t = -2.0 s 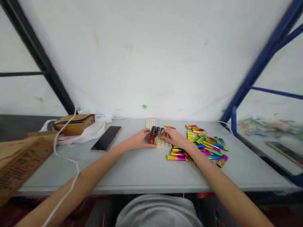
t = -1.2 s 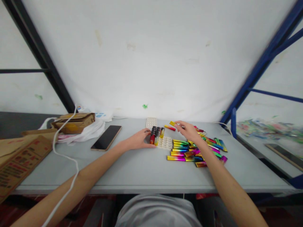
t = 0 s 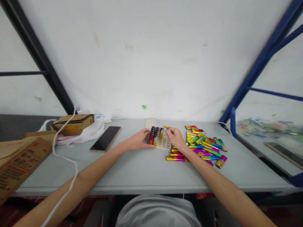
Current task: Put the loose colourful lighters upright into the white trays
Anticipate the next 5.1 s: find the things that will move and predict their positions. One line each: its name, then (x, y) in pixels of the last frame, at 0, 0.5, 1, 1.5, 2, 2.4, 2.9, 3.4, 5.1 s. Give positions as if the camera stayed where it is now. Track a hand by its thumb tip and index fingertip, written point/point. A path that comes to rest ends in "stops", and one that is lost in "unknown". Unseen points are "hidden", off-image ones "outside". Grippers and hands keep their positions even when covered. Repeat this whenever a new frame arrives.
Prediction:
gold lighter: (168, 132) (167, 135) (162, 135) (161, 135) (161, 135) (161, 135) (161, 135) (161, 135) hidden
red and gold lighter: (167, 127) (167, 127) (167, 127) (170, 128) (173, 127) (174, 127) (171, 131) (169, 129) (161, 136)
right hand: (165, 129)/(170, 137) (164, 129)/(167, 135) (162, 135)/(164, 137) (173, 129)/(171, 127) (175, 128)/(173, 125) (175, 119)/(173, 121) (167, 127)/(173, 134) (165, 126)/(168, 132) unknown

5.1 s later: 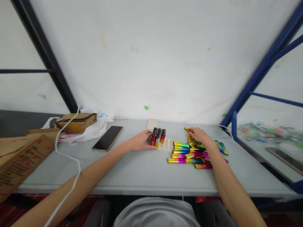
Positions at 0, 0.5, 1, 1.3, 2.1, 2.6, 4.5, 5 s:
red and gold lighter: hidden (187, 131) (175, 130) (174, 131) (173, 130) (164, 139) stops
red and gold lighter: (191, 129) (191, 129) (191, 129) (191, 129) (191, 129) (191, 129) (183, 130) (172, 132)

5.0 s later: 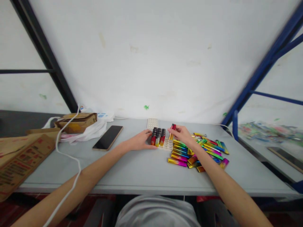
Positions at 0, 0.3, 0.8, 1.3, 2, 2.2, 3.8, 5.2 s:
red and gold lighter: (172, 131) (171, 130) (171, 133) (170, 131) (163, 141) stops
magenta and gold lighter: (178, 162) (178, 162) (178, 162) (178, 162) (178, 162) (178, 162) (175, 131) (168, 135)
right hand: (168, 129)/(171, 134) (168, 128)/(168, 133) (168, 131)/(171, 137) (167, 131)/(169, 135) (161, 142)/(164, 145) (160, 144)/(165, 145) (174, 123)/(174, 134) (168, 136)/(167, 133)

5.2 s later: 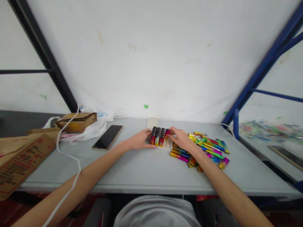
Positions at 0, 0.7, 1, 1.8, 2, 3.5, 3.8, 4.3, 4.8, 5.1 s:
magenta and gold lighter: (179, 157) (177, 156) (176, 138) (172, 133) (173, 134) (167, 136) stops
green and gold lighter: hidden hidden hidden hidden hidden hidden (180, 142) (180, 140) (178, 131) (177, 132)
right hand: (168, 135)/(167, 132) (179, 153)/(178, 156) (179, 135)/(180, 140) (170, 124)/(174, 136) (170, 127)/(175, 136) (165, 135)/(169, 136) (175, 139)/(177, 141) (180, 141)/(180, 141) (175, 127)/(178, 131) (175, 125)/(173, 129)

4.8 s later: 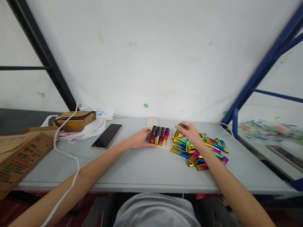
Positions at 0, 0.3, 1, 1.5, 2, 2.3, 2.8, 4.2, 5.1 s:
green and gold lighter: (178, 130) (177, 131) (176, 133) (176, 130) (168, 139) stops
blue and gold lighter: hidden hidden hidden hidden hidden (179, 145) (179, 142) (177, 128) (176, 134)
right hand: (175, 126)/(178, 130) (175, 124)/(173, 128) (173, 127)/(177, 135) (176, 121)/(171, 132) (167, 133)/(168, 135) (169, 134)/(169, 134) (172, 135)/(174, 138) (176, 127)/(175, 124) (171, 132)/(177, 138)

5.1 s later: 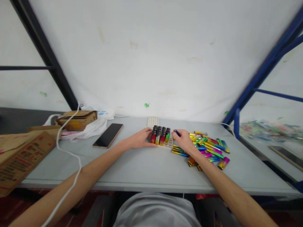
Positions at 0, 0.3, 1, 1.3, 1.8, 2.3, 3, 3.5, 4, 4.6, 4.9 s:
blue and gold lighter: (177, 134) (176, 130) (169, 138) (168, 138) (167, 139) (167, 139) (167, 139) (167, 139) (167, 139) hidden hidden
blue and gold lighter: hidden hidden (180, 148) (180, 148) (180, 146) (180, 128) (178, 132) (180, 131) (179, 130) (168, 140) (167, 141)
right hand: (172, 132)/(178, 138) (171, 129)/(173, 134) (167, 138)/(173, 142) (165, 139)/(172, 143) (180, 149)/(181, 147) (177, 129)/(176, 128) (175, 126)/(172, 130) (179, 123)/(181, 134) (180, 121)/(175, 133) (167, 137)/(168, 135) (166, 140)/(169, 137)

